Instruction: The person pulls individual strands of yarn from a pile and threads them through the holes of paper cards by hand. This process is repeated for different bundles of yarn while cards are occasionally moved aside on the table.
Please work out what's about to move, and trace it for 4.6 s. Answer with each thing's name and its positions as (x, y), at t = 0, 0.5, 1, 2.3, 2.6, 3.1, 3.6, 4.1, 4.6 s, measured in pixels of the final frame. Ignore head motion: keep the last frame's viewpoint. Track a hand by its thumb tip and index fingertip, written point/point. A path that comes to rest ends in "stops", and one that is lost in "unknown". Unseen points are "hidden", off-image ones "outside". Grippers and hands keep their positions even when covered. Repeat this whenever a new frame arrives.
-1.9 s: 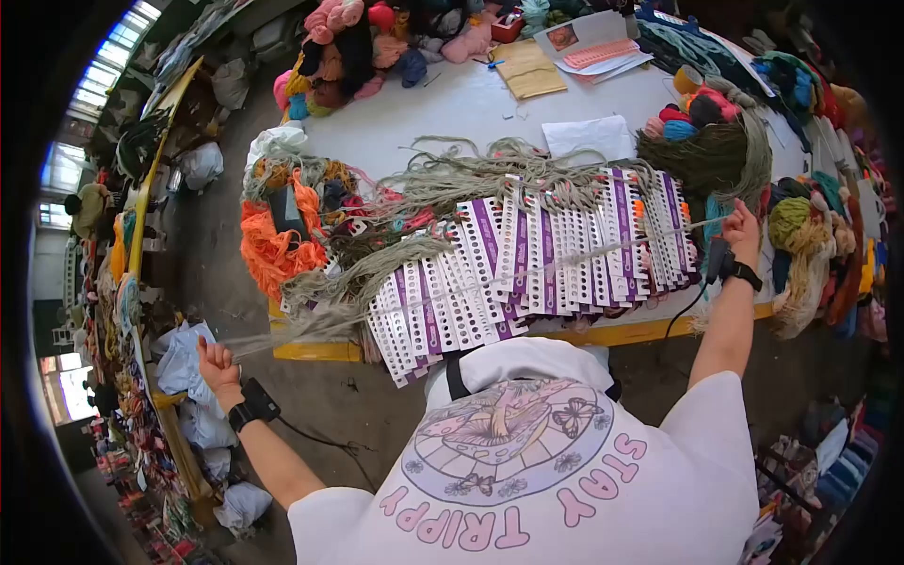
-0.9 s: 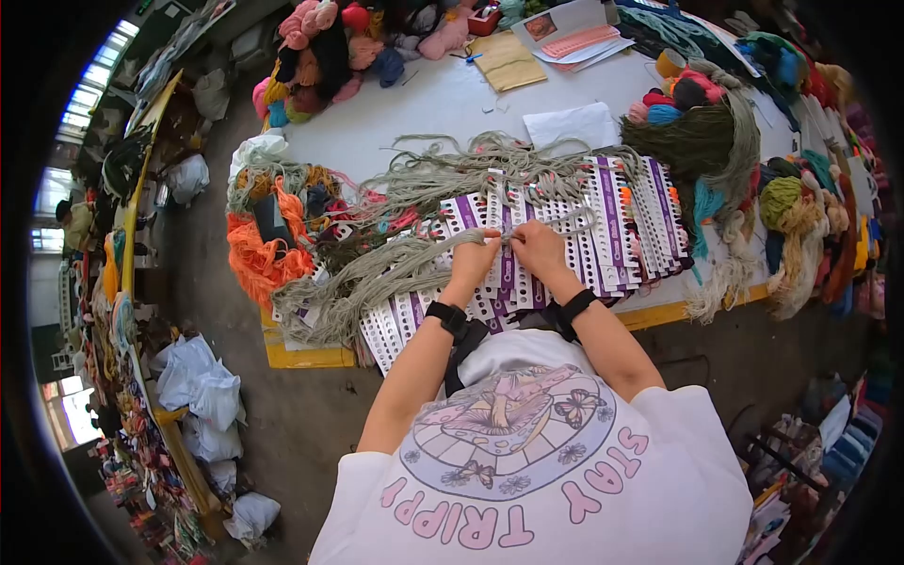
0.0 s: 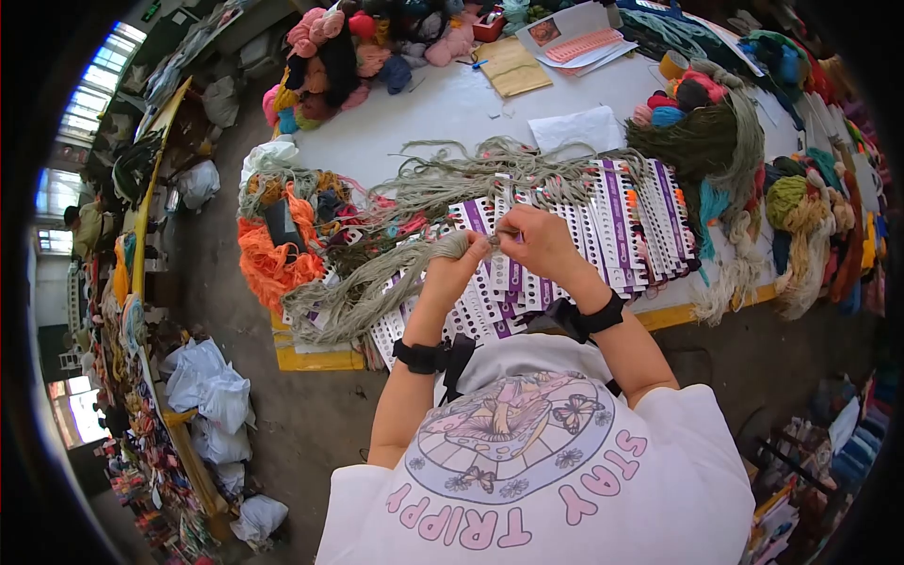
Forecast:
thick grey-green yarn bundle: (381, 275) (375, 282) (346, 307) (412, 266) (424, 267) (398, 265) (404, 266) (396, 272) (394, 273)
thin length of grey-green yarn: hidden hidden (574, 208) (594, 229) (575, 222) (534, 258) (548, 255) hidden hidden
left hand: (485, 242)/(486, 250) (447, 239)/(457, 260) (268, 283)/(279, 305) (541, 247)/(533, 243) (544, 230)/(542, 233) (482, 208)/(477, 213) (498, 229)/(501, 238) (490, 217)/(501, 237) (480, 207)/(488, 236)
right hand: (505, 235)/(509, 232) (494, 236)/(488, 228) (631, 195)/(628, 197) (582, 237)/(577, 240) (558, 235)/(554, 236) (564, 245)/(569, 245) (564, 221)/(567, 220) (546, 224)/(554, 221) (535, 234)/(537, 228)

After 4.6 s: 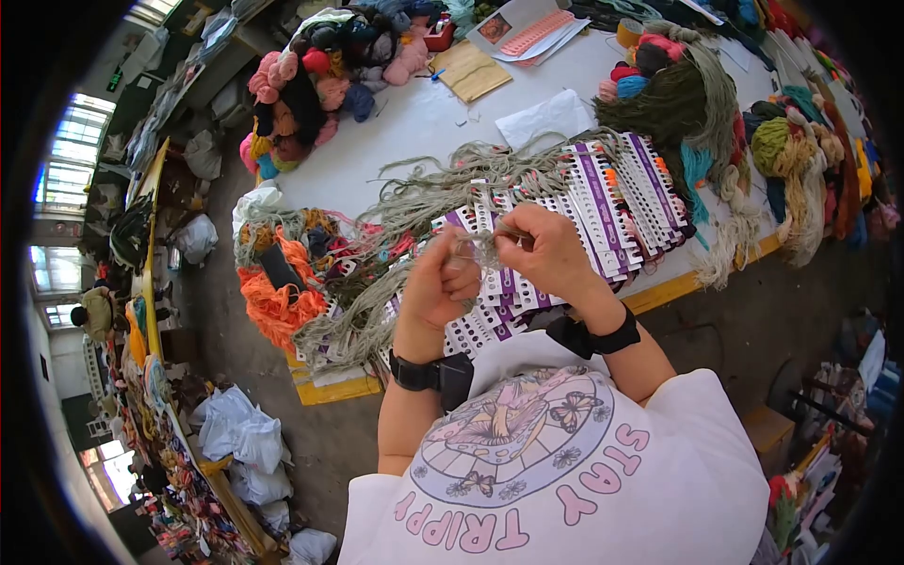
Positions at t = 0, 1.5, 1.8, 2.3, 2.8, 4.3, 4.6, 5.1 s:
thick grey-green yarn bundle: (373, 302) (376, 300) (377, 297) (362, 301) (316, 354) (341, 318) (347, 316) (381, 286)
thin length of grey-green yarn: hidden hidden hidden (546, 218) hidden (604, 134) (657, 129) (571, 95)
left hand: (443, 224)/(455, 251) (497, 241)/(497, 237) (489, 244)/(497, 239) (266, 253)/(277, 242) (190, 406)/(195, 401) (371, 247)/(378, 252) (374, 241)/(380, 240) (518, 219)/(514, 210)
right hand: (500, 239)/(502, 232) (521, 243)/(522, 242) (516, 241)/(518, 238) (593, 192)/(585, 193) (791, 201)/(787, 198) (783, 71)/(782, 73) (700, 32)/(680, 34) unknown

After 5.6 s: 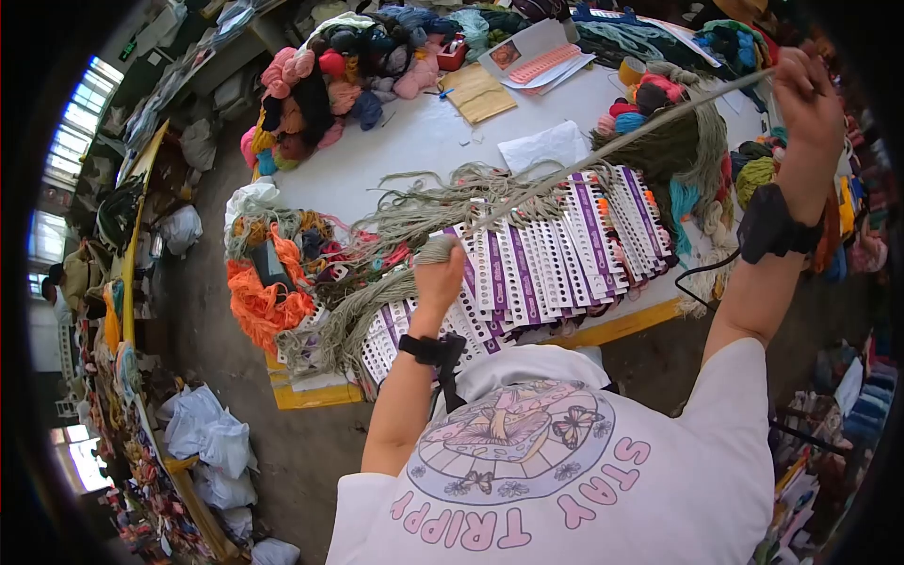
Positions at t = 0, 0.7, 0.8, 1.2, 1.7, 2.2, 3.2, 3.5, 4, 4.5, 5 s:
thick grey-green yarn bundle: (370, 299) (337, 295) (362, 285) (382, 274) (394, 277) (395, 270) (381, 263) (390, 235) (394, 242) (328, 266) (400, 240)
thin length of grey-green yarn: (621, 141) (594, 212) (565, 218) (550, 220) (555, 221) (552, 222) (536, 221) (432, 212) (427, 217) (384, 223) hidden
left hand: (456, 245)/(457, 248) (402, 253)/(411, 254) (453, 241)/(460, 240) (472, 232)/(471, 233) (472, 250)/(466, 251) (474, 231)/(477, 232) (455, 219)/(456, 225) (384, 186)/(391, 187) (360, 208)/(369, 202) (272, 206)/(261, 209) (481, 216)/(475, 211)
right hand: (811, 54)/(818, 66) (511, 197)/(502, 211) (495, 209)/(477, 227) (481, 231)/(478, 231) (489, 224)/(489, 229) (489, 226)/(492, 225) (474, 236)/(487, 220) (478, 241)/(486, 213) (482, 238)/(488, 210) (495, 229)/(498, 207) (504, 218)/(501, 204)

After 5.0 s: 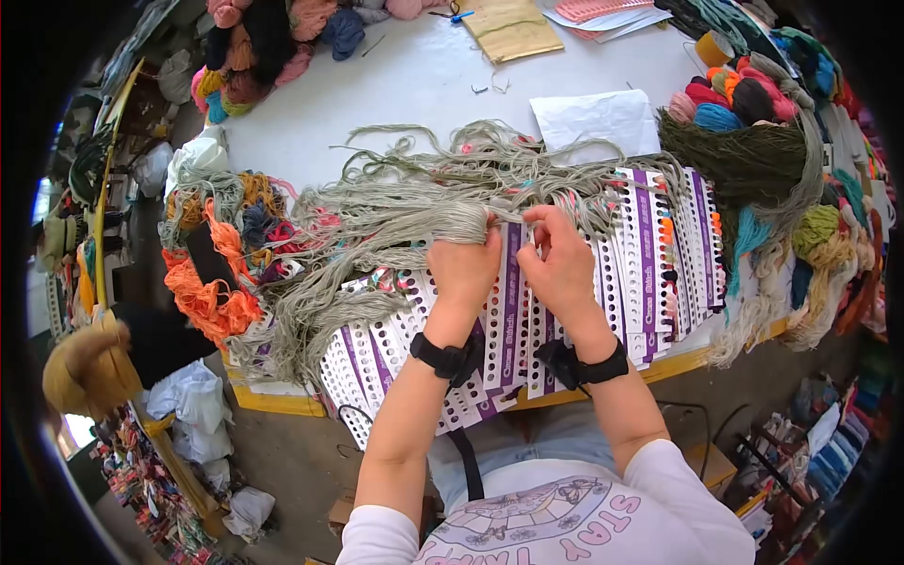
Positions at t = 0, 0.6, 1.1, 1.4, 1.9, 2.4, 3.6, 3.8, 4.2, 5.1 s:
thick grey-green yarn bundle: (360, 257) (346, 273) (332, 269) (272, 291) (276, 309) (317, 305) (319, 302) (317, 304) (325, 301) (326, 278)
thin length of grey-green yarn: hidden hidden (385, 251) (324, 255) (331, 245) hidden hidden hidden hidden hidden
white and purple punched card: (506, 304) (515, 282) (492, 310) (492, 309) (481, 305) (468, 278) (468, 278) (468, 278) (468, 278) (501, 297)
left hand: (494, 227)/(486, 218) (465, 245)/(467, 243) (263, 234)/(265, 219) (147, 282)/(154, 274) (307, 303)/(338, 300) (386, 306)/(428, 287) (412, 294)/(424, 289) (398, 286)/(422, 288) (408, 287)/(424, 283) (484, 270)/(473, 264)
right hand: (534, 246)/(533, 220) (535, 189)/(538, 184) (472, 263)/(478, 219) (478, 255)/(484, 217) (480, 219)/(473, 200) (419, 329)/(419, 323) (435, 304)/(431, 303) (444, 294)/(437, 297) (446, 309)/(444, 302) (520, 245)/(528, 196)

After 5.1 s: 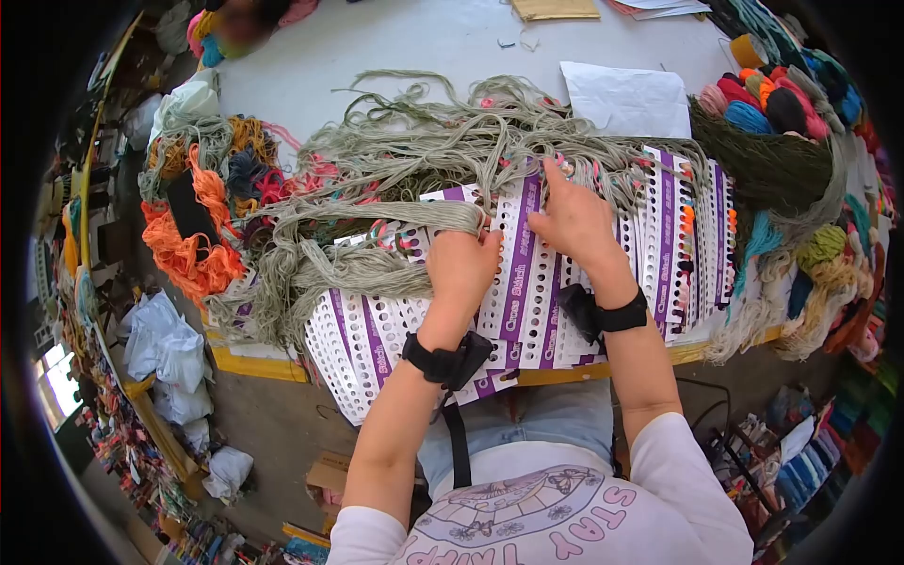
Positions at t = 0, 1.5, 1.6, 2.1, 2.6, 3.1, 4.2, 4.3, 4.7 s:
thick grey-green yarn bundle: (318, 233) (337, 216) (339, 213) (338, 211) (338, 210) (367, 247) (363, 232) (363, 232) (347, 237)
white and purple punched card: (516, 268) (530, 283) (530, 283) (530, 281) (515, 279) (512, 278) (530, 288) (528, 289) (520, 284)
left hand: (497, 236)/(484, 228) (515, 211)/(505, 210) (500, 205)/(499, 209) (509, 210)/(505, 211) (493, 202)/(493, 204) (324, 164)/(340, 153) (514, 221)/(509, 225) (521, 223)/(516, 227) (501, 226)/(501, 234)
right hand: (540, 213)/(553, 162) (536, 186)/(528, 144) (534, 182)/(530, 146) (542, 178)/(546, 146) (528, 184)/(523, 162) (530, 183)/(525, 169) (535, 181)/(530, 174) stops

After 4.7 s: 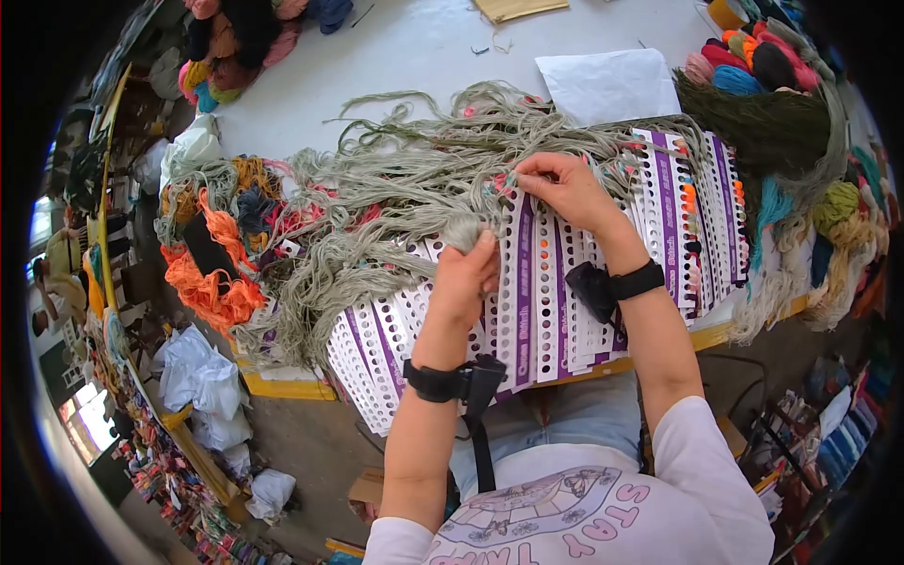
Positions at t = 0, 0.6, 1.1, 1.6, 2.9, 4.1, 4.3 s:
thick grey-green yarn bundle: (346, 261) (324, 275) (249, 319) (281, 336) (296, 318) (276, 338) (272, 345)
thin length of grey-green yarn: hidden hidden hidden (381, 291) hidden (542, 222) (548, 222)
white and purple punched card: (518, 287) (513, 287) (511, 281) (480, 315) stops
left hand: (491, 233)/(492, 240) (393, 258)/(402, 240) (137, 409)/(129, 398) (365, 290)/(370, 272) (257, 347)/(262, 345) (313, 361)/(313, 352) (306, 386)/(309, 381)
right hand: (520, 181)/(518, 177) (519, 186)/(516, 179) (514, 192)/(513, 181) (392, 323)/(382, 295) (624, 166)/(615, 162) (449, 241)/(443, 239) (445, 244)/(441, 238)

